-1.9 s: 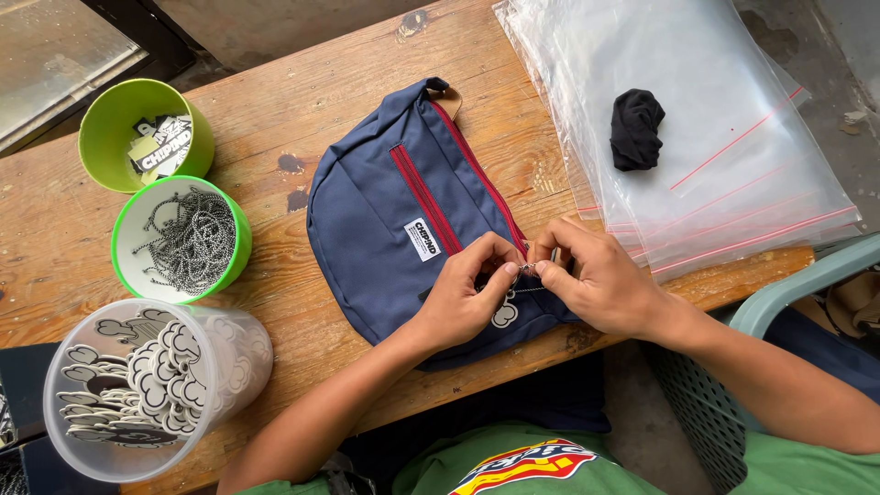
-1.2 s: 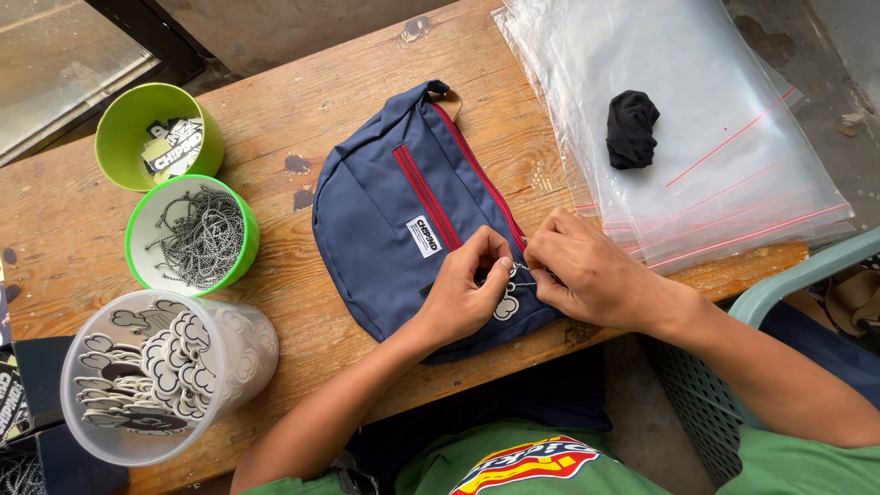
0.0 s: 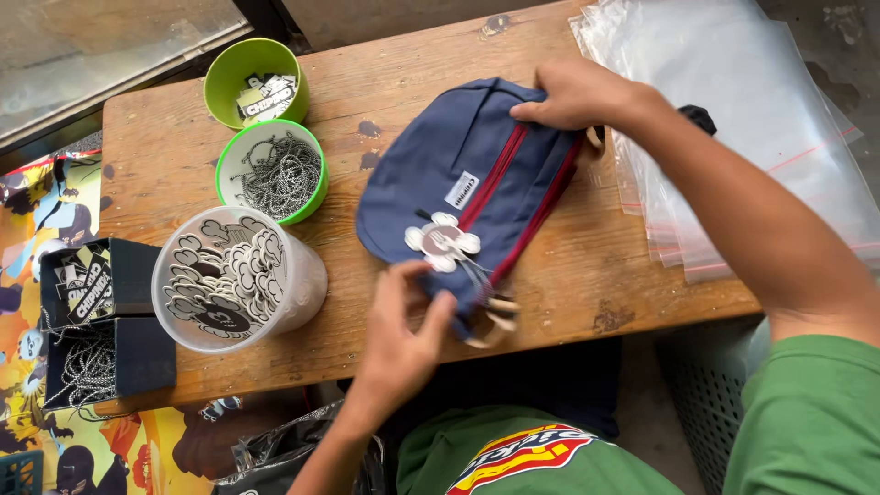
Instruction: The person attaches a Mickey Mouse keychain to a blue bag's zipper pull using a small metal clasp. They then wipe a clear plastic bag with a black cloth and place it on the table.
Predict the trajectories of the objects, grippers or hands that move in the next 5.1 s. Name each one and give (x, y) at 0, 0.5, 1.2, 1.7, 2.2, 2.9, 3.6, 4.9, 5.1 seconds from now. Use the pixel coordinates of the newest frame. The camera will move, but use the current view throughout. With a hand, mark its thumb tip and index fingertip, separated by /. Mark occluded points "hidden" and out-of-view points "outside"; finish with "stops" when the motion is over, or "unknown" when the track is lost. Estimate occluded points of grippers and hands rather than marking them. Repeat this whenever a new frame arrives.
blue bag with red zippers: (467, 199) (763, 225) outside outside outside outside outside hidden hidden
cartoon keychain tag with ball chain: (441, 242) (625, 208) (878, 433) outside (872, 464) (872, 464) (872, 464) hidden hidden
black cloth: (697, 120) (697, 120) (697, 120) (697, 120) (697, 120) (679, 131) (809, 115) (443, 230) (427, 231)
clear plastic zip bag: hidden hidden hidden hidden hidden (720, 146) (682, 148) (493, 183) (493, 183)
left hand: (447, 299)/(433, 268) (589, 201)/(592, 194) outside/(876, 400) outside outside (692, 210)/(698, 193) (629, 157)/(624, 159) (416, 212)/(443, 184) (394, 212)/(417, 179)
right hand: (511, 114)/(552, 114) outside outside outside outside (689, 157)/(692, 115) (833, 115)/(844, 96) (442, 225)/(427, 206) (432, 233)/(420, 219)

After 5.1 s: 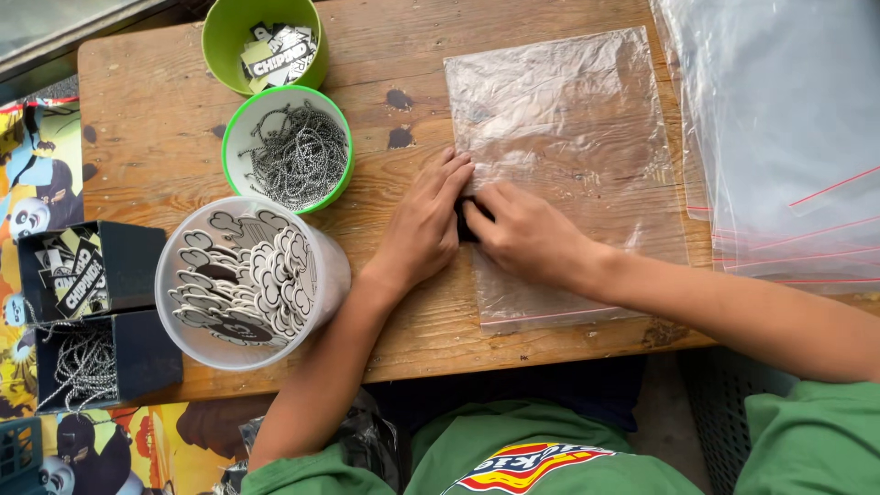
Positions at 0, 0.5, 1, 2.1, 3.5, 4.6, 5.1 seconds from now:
black cloth: (469, 220) (504, 240) (446, 44) (495, 191) (548, 128) (595, 201) (584, 276)
left hand: (442, 204)/(473, 168) (474, 248)/(486, 166) (492, 271)/(465, 176) (485, 273)/(476, 184) (485, 274)/(491, 193) (488, 275)/(493, 204) (489, 274)/(493, 207)
right hand: (480, 227)/(466, 210) (523, 248)/(496, 230) (445, 39)/(456, 38) (512, 200)/(497, 186) (564, 143)/(567, 132) (609, 229)/(604, 217) (601, 304)/(591, 289)

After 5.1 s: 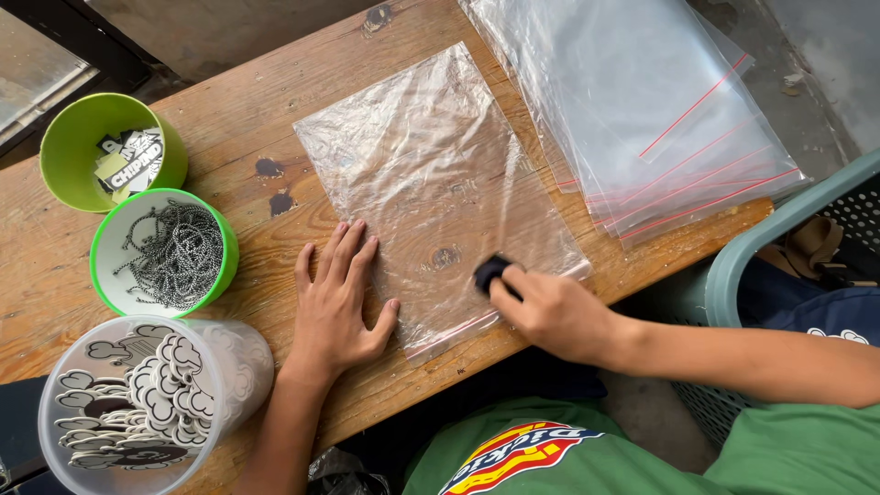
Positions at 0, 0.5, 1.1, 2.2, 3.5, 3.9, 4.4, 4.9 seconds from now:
black cloth: (492, 275) (486, 311) (419, 234) (371, 318) (370, 272) (394, 64) (337, 96) (403, 122)
left hand: (396, 306)/(378, 243) (396, 305)/(377, 241) (392, 307)/(373, 242) (349, 280)/(369, 240) (391, 329)/(341, 228) (393, 326)/(356, 234) stops
right hand: (509, 298)/(496, 287) (506, 329)/(492, 315) (443, 249)/(433, 236) (388, 332)/(381, 325) (392, 276)/(383, 273) (404, 78)/(409, 64) (340, 102)/(349, 94) (420, 138)/(413, 126)

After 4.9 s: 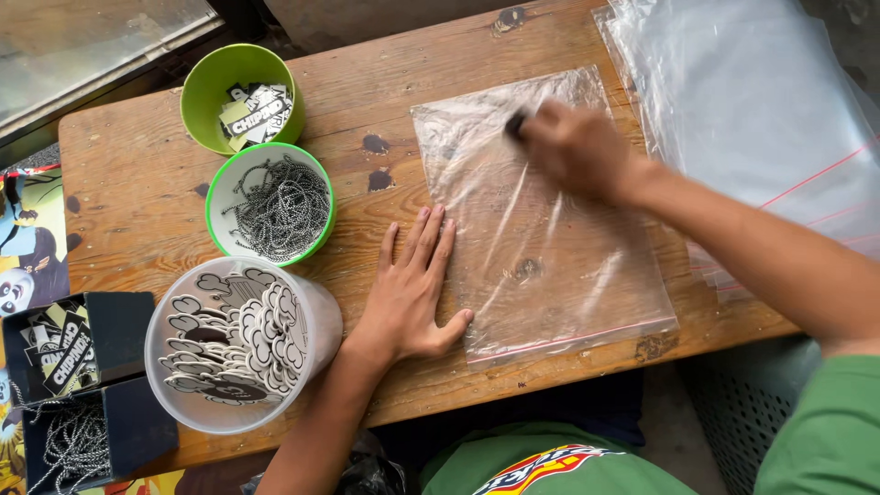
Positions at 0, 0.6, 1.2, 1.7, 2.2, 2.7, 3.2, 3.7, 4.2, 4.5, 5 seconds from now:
black cloth: (517, 127) (523, 193) (560, 209) (602, 244) (639, 273) (640, 188) (675, 175) (702, 152) (595, 246) (501, 311) (454, 255)
clear plastic zip bag: (539, 214) (539, 214) (539, 214) (539, 214) (539, 214) (536, 222) (577, 200) (541, 217) (535, 222) (521, 225) (521, 225)
left hand: (467, 321)/(454, 223) (469, 322)/(455, 225) (470, 322)/(457, 225) (473, 321)/(459, 225) (476, 320)/(461, 221) (481, 296)/(482, 287) (451, 205)/(471, 206) (446, 178)/(443, 188) (462, 254)/(448, 204) (443, 256)/(434, 211) (431, 257)/(435, 212)
right hand: (529, 145)/(526, 133) (533, 215)/(530, 204) (574, 230)/(576, 220) (612, 271)/(617, 263) (641, 297)/(652, 294) (627, 182)/(625, 170) (682, 142)/(672, 150) (721, 121)/(715, 116) (605, 227)/(593, 218) (522, 272)/(510, 239) (460, 260)/(447, 231)

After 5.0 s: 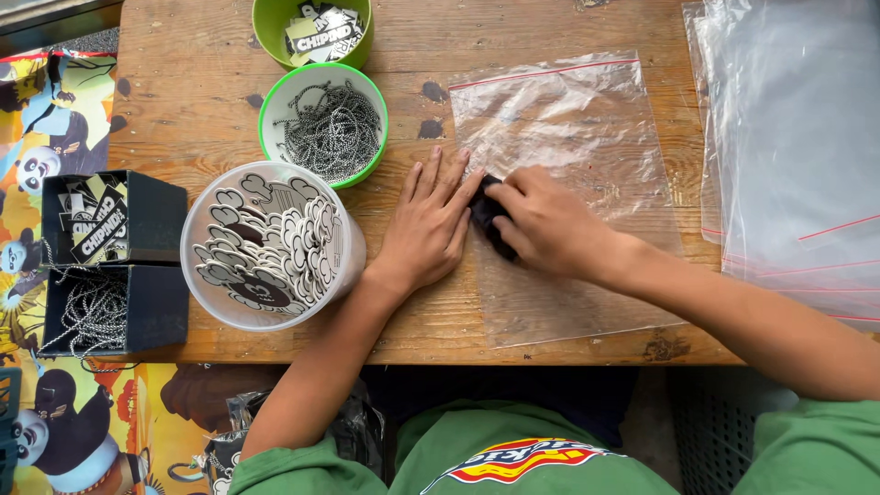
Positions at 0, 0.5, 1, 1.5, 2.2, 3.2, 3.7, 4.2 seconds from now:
black cloth: (492, 216) (501, 287) (451, 119) (483, 211) (536, 140) (540, 187) (589, 169) (637, 193)
left hand: (468, 213)/(483, 170) (462, 232)/(481, 157) (493, 266)/(464, 157) (480, 274)/(466, 157) (481, 273)/(477, 162) (481, 274)/(488, 171) (483, 273)/(491, 181) (486, 273)/(493, 183)
right hand: (496, 223)/(490, 191) (530, 295)/(496, 278) (459, 113)/(458, 107) (497, 219)/(493, 203) (542, 158)/(544, 141) (551, 195)/(550, 186) (597, 183)/(602, 175) (645, 208)/(652, 198)

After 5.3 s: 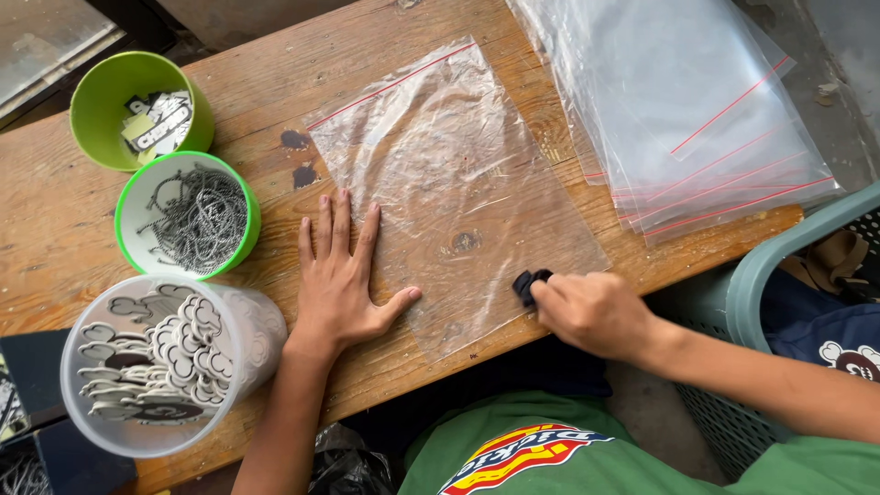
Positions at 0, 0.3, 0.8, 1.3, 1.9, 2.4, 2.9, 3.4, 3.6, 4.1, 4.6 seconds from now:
black cloth: (531, 286) (495, 283) (440, 331) (390, 305) (411, 367) (357, 234) (354, 219) (399, 73) (399, 231) (432, 147) (496, 166)
left hand: (423, 298)/(376, 206) (421, 297)/(375, 207) (387, 268)/(372, 207) (377, 264)/(371, 210) (368, 255)/(369, 210) (406, 300)/(321, 205) (398, 303)/(323, 202) (400, 305)/(362, 207) stops
right hand: (540, 305)/(540, 290) (504, 299)/(505, 287) (456, 333)/(452, 327) (405, 319)/(392, 312) (425, 374)/(421, 370) (367, 247)/(361, 237) (362, 218)/(363, 203) (408, 71)/(407, 55) (414, 241)/(410, 235) (450, 160)/(448, 153) (512, 173)/(509, 164)

